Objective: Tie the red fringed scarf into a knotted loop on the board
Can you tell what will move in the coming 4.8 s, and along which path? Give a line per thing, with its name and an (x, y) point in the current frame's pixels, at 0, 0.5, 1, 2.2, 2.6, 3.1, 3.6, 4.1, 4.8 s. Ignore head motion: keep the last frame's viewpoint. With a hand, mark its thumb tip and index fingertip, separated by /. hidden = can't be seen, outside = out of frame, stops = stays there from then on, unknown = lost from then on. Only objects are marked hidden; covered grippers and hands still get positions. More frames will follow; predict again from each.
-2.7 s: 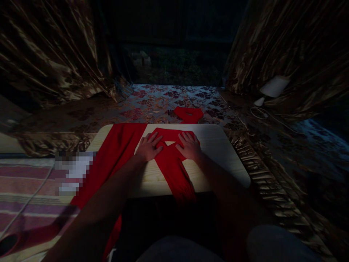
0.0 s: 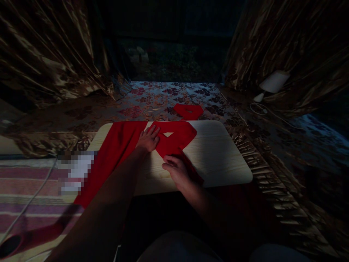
right hand: (161, 166)/(162, 159) (170, 171)/(170, 169) (174, 175)/(172, 170) (196, 151)/(193, 151) (194, 152)/(190, 152) (174, 166)/(177, 154) (186, 160)/(182, 151) (187, 155)/(181, 145) (179, 161)/(174, 152)

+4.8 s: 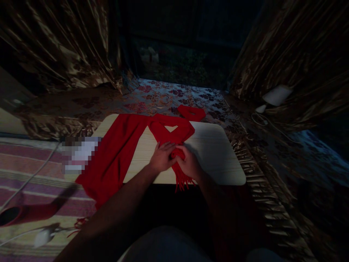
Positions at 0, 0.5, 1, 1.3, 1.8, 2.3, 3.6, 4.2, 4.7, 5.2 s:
right hand: (178, 156)/(174, 147) (177, 160)/(174, 159) (179, 166)/(174, 162) (181, 166)/(175, 164) (188, 166)/(179, 162) (198, 180)/(196, 183) (190, 161)/(188, 161) (183, 164)/(179, 165) (197, 153)/(198, 153) (183, 159)/(181, 155)

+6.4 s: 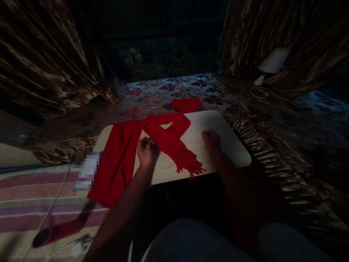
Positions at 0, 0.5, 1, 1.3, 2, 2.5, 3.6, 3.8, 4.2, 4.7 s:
red fringed scarf: (170, 138) (170, 138) (170, 138) (170, 138) (169, 137) (167, 138) (165, 130) stops
left hand: (150, 142)/(147, 138) (157, 144)/(156, 140) (161, 149)/(163, 143) (161, 150)/(164, 142) (162, 150)/(167, 139) (157, 149)/(155, 134) (144, 140)/(143, 143) (154, 142)/(150, 144) (156, 145)/(154, 143) (143, 147)/(144, 140)
right hand: (203, 133)/(203, 136) (201, 135)/(200, 137) (199, 136)/(199, 138) (198, 136)/(198, 138) (177, 145)/(173, 140) unknown

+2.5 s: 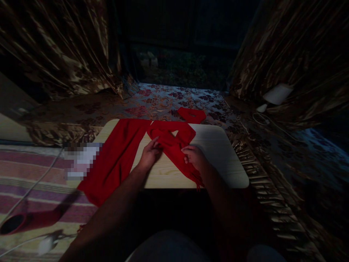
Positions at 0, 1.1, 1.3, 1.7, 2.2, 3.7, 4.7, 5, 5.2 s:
red fringed scarf: (174, 144) (174, 136) (174, 134) (175, 134) (174, 134) (174, 148) (177, 150) stops
left hand: (160, 152)/(160, 138) (149, 141)/(147, 144) (158, 146)/(153, 146) (160, 148)/(157, 146) (147, 147)/(149, 141) (158, 150)/(164, 141) (158, 149)/(165, 143) stops

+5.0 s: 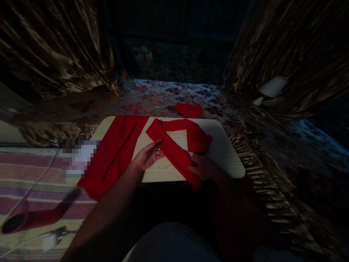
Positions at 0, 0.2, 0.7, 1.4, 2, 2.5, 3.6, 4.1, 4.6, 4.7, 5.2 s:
red fringed scarf: (173, 143) (174, 143) (175, 134) (187, 136) (184, 136) (180, 141) (174, 145) (172, 140) stops
left hand: (156, 144)/(163, 140) (156, 144)/(163, 140) (173, 148)/(175, 142) (181, 147)/(176, 138) (185, 157)/(178, 144) (174, 150)/(158, 136) (149, 138)/(143, 133) (108, 134)/(100, 128) (127, 133)/(120, 124) (143, 139)/(143, 133) (144, 132)/(144, 133)
right hand: (189, 166)/(192, 163) (178, 160)/(180, 150) (176, 164)/(170, 155) (214, 152)/(207, 145) (202, 136)/(202, 133) (175, 139)/(168, 133) (184, 148)/(185, 138) (202, 142)/(202, 134) (205, 141)/(205, 134) stops

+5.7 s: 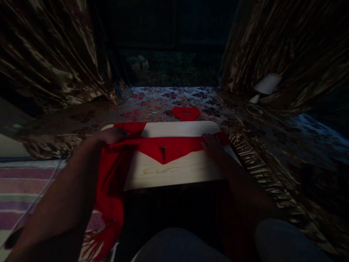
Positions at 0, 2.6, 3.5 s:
right hand: (203, 143)/(202, 135) (210, 140)/(209, 134) (189, 144)/(188, 137)

